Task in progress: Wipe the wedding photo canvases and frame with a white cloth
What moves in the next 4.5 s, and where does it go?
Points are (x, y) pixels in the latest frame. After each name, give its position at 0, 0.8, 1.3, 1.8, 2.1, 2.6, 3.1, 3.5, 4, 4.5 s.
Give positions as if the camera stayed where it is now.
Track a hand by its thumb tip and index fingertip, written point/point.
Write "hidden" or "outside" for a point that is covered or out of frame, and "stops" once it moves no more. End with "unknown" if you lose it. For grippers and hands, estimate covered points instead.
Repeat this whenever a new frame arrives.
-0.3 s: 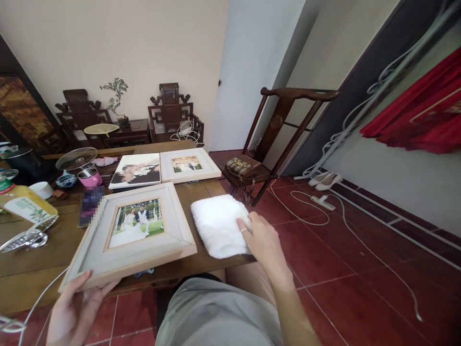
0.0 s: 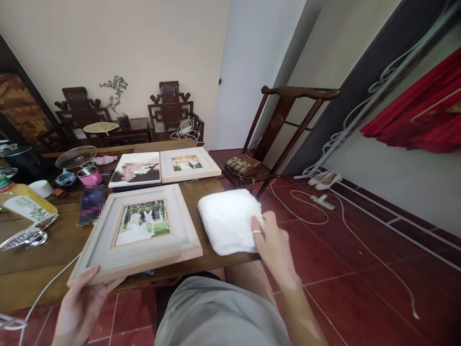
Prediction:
light wooden frame with garden wedding photo: (142, 225) (152, 224) (163, 223) (172, 222) (174, 221) (181, 219) stops
folded white cloth: (230, 220) (236, 220) (254, 205) (256, 182) (225, 186) (206, 185) (206, 185) (220, 212) (215, 209) (206, 194)
left hand: (102, 264)/(99, 249) (114, 262)/(113, 244) (136, 263)/(132, 246) (137, 232)/(130, 220) (151, 222)/(142, 203) (157, 222)/(161, 210) (158, 221)/(156, 206) (156, 220)/(155, 205) (152, 223)/(158, 207) (152, 223)/(157, 207)
right hand: (256, 220)/(256, 224) (227, 248)/(230, 251) (264, 192)/(269, 189) (250, 181)/(265, 168) (222, 198)/(215, 204) (221, 204)/(205, 201) (206, 200)/(191, 196) (224, 238)/(201, 232) (220, 232)/(199, 222) (207, 213)/(186, 209)

